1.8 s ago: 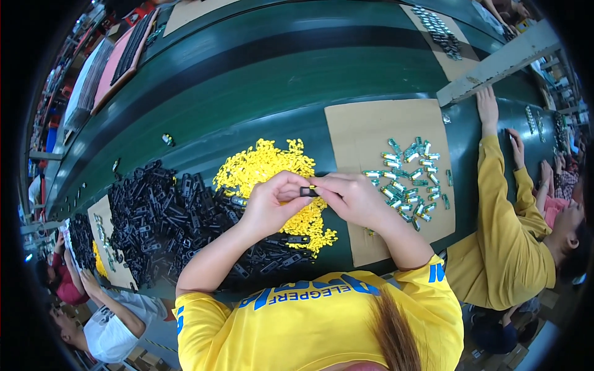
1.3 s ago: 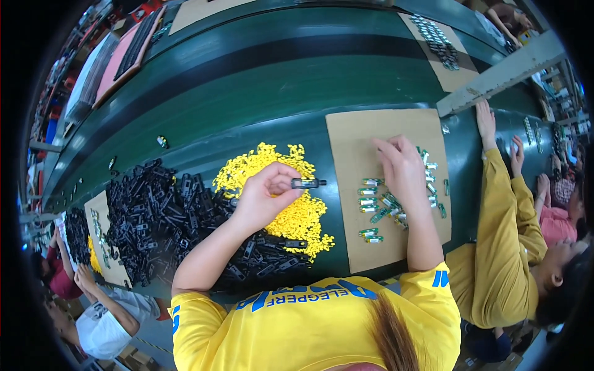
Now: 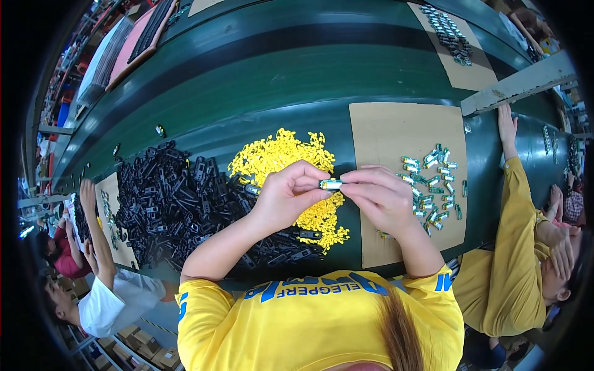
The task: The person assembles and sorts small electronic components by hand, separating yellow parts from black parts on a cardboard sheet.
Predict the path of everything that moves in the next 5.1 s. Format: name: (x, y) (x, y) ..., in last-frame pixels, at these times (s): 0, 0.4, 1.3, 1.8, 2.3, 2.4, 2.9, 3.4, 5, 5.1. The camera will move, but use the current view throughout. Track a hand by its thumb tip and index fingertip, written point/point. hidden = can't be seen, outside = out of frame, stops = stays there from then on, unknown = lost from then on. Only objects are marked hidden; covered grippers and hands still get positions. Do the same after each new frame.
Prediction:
black plastic housing: (329, 185) (329, 186) (318, 167) (328, 161) (214, 106) stops
black plastic housing: hidden hidden hidden hidden hidden hidden (255, 126) (313, 150) (361, 163) (360, 162)
small green circuit board: (331, 185) (330, 187) (313, 168) (322, 163) (212, 107) stops
left hand: (324, 196)/(324, 181) (324, 198)/(324, 182) (316, 178)/(314, 165) (312, 173)/(311, 159) (212, 146)/(207, 136) (218, 159)/(213, 149) (252, 131)/(257, 127) (293, 154)/(303, 145) (323, 179)/(323, 162) (324, 178)/(323, 162)
right hand: (348, 192)/(344, 188) (341, 199)/(339, 192) (336, 177)/(332, 166) (335, 166)/(328, 155) (358, 162)/(354, 148) (356, 156)/(351, 145) (333, 138)/(332, 131) (350, 153)/(347, 150) (400, 167)/(400, 159) (399, 167)/(399, 159)

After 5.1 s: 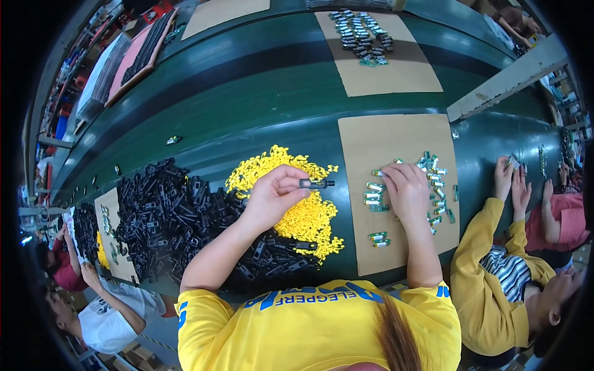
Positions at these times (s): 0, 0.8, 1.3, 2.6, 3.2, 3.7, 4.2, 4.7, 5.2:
black plastic housing: (316, 184) (318, 194) (320, 186) (164, 142) stops
black plastic housing: hidden hidden hidden hidden hidden (222, 159) (294, 170) (307, 177) (316, 190)
small green circuit board: (380, 173) (317, 194) (316, 188) (163, 143) stops
small yellow plastic button: hidden hidden hidden (331, 167) (332, 168) (333, 166) (343, 167) (337, 188) (320, 185)
left hand: (305, 194)/(304, 177) (318, 207)/(320, 192) (308, 198)/(312, 188) (216, 191)/(212, 192) (233, 189)/(225, 184) (223, 147)/(229, 152) (290, 172)/(297, 159) (296, 182)/(300, 170) (311, 199)/(313, 184)
right hand: (384, 177)/(384, 169) (332, 197)/(331, 189) (326, 197)/(327, 191) (340, 180)/(334, 171) (340, 180)/(335, 174) (342, 165)/(340, 158) (348, 172)/(343, 165) (344, 181)/(338, 176) (331, 185)/(327, 179)

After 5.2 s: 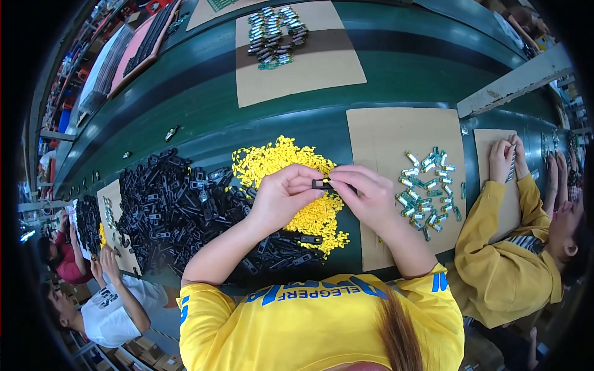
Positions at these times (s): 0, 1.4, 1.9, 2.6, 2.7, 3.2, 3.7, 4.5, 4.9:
black plastic housing: (322, 185) (332, 177) (344, 183) (343, 187) (348, 180) (351, 162) (282, 97) stops
black plastic housing: hidden hidden hidden hidden hidden hidden hidden (314, 166) (338, 179)
small green circuit board: hidden (339, 178) (339, 184) (340, 189) (344, 182) (349, 164) (279, 98) stops
left hand: (316, 194)/(319, 179) (324, 194)/(327, 178) (328, 199)/(330, 183) (324, 203)/(326, 191) (325, 200)/(326, 188) (326, 173)/(330, 161) (254, 149)/(257, 141) (310, 173)/(322, 166) (330, 180)/(335, 170)
right hand: (338, 180)/(334, 174) (351, 187)/(347, 180) (342, 193)/(341, 184) (334, 198)/(335, 190) (337, 196)/(337, 189) (346, 181)/(345, 167) (363, 167)/(359, 152) (347, 194)/(341, 185) (350, 180)/(348, 173)

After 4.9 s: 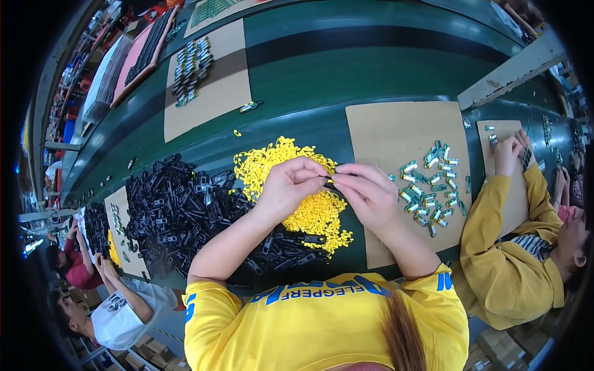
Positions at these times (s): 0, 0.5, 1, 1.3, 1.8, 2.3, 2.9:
black plastic housing: (329, 182) (330, 188) (319, 179) (333, 181) (332, 178) (338, 186) (342, 190)
small green circuit board: hidden hidden hidden (377, 168) (368, 154) (339, 186) (339, 192)
left hand: (321, 183)/(326, 172) (325, 197)/(328, 181) (311, 189)/(311, 176) (321, 190)/(322, 176) (322, 187)/(323, 172) (332, 197)/(334, 181) (327, 197)/(332, 187)
right hand: (341, 182)/(338, 176) (346, 186)/(342, 181) (389, 176)/(389, 166) (389, 172)/(388, 166) (379, 160)/(380, 153) (354, 190)/(352, 184) (347, 198)/(344, 190)

